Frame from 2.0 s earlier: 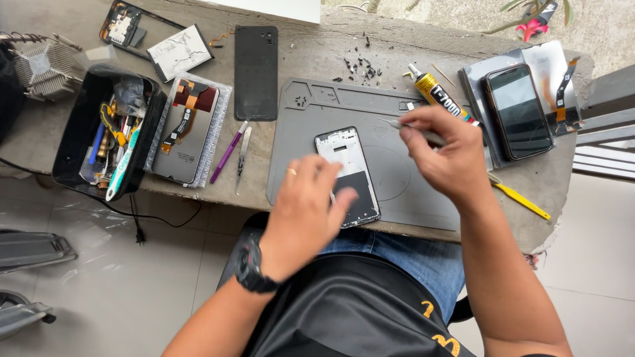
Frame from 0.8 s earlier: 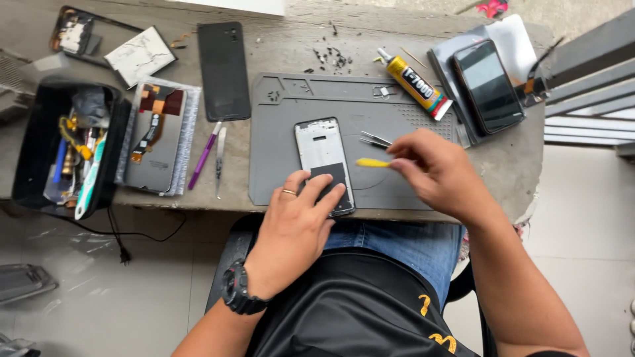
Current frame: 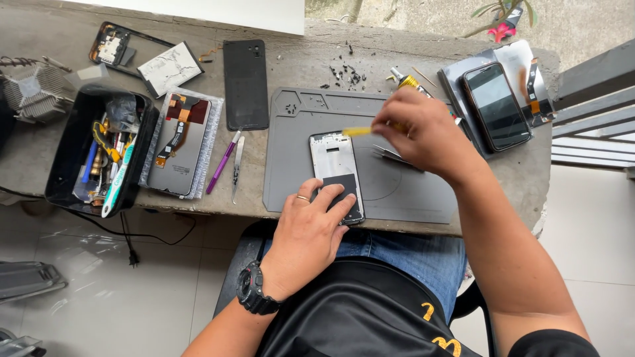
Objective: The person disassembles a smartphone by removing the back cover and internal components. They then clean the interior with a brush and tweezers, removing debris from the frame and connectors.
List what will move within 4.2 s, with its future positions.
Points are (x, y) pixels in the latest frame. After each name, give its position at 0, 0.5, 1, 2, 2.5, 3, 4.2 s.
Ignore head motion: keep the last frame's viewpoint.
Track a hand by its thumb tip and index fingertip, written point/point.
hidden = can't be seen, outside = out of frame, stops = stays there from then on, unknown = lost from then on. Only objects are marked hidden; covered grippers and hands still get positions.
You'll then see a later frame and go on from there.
metal tweezers: (393, 156) (393, 156) (393, 156) (393, 156) (393, 156) (393, 156) (406, 142)
yellow toothbrush: (382, 129) (376, 121) (369, 120) (374, 133) (379, 127) (415, 141) (431, 152)
left hand: (342, 228)/(351, 201) (342, 228)/(351, 201) (341, 228)/(351, 201) (344, 228)/(353, 202) (342, 229)/(351, 202) (342, 232)/(352, 201) (372, 218)/(369, 198)
right hand: (375, 128)/(380, 127) (375, 119)/(377, 118) (369, 117)/(372, 117) (375, 129)/(380, 133) (380, 124)/(382, 128) (417, 141)/(412, 145) (388, 152)/(398, 140)

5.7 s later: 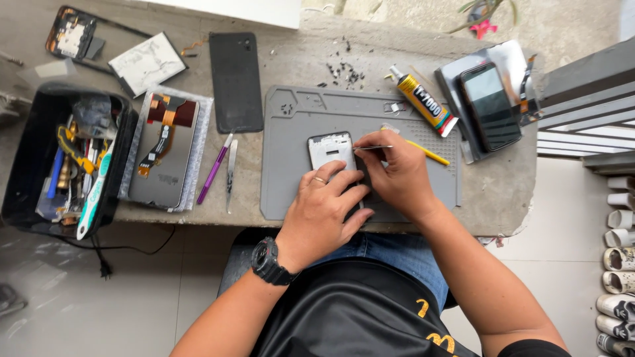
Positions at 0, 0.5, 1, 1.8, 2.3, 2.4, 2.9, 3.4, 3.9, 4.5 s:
silver and black phone frame: (334, 176) (341, 173) (342, 179) (354, 209) stops
metal tweezers: (373, 148) (375, 146) (377, 140) (394, 156) (397, 174) (397, 176) (395, 177) (395, 175) (380, 154) (386, 146)
left hand: (369, 211)/(364, 192) (376, 210)/(370, 191) (337, 239)/(358, 197) (380, 261)/(383, 230) (367, 248)/(378, 228) (363, 245)/(378, 228) (371, 250)/(381, 228) (374, 252)/(381, 228) (378, 261)/(382, 231) (378, 262)/(382, 231)
right hand: (360, 147)/(360, 143) (367, 145)/(364, 142) (366, 143)/(366, 138) (381, 162)/(380, 155) (381, 181)/(382, 175) (381, 182)/(382, 177) (378, 181)/(381, 176) (378, 179)/(379, 174) (370, 157)/(367, 154) (371, 154)/(370, 148)

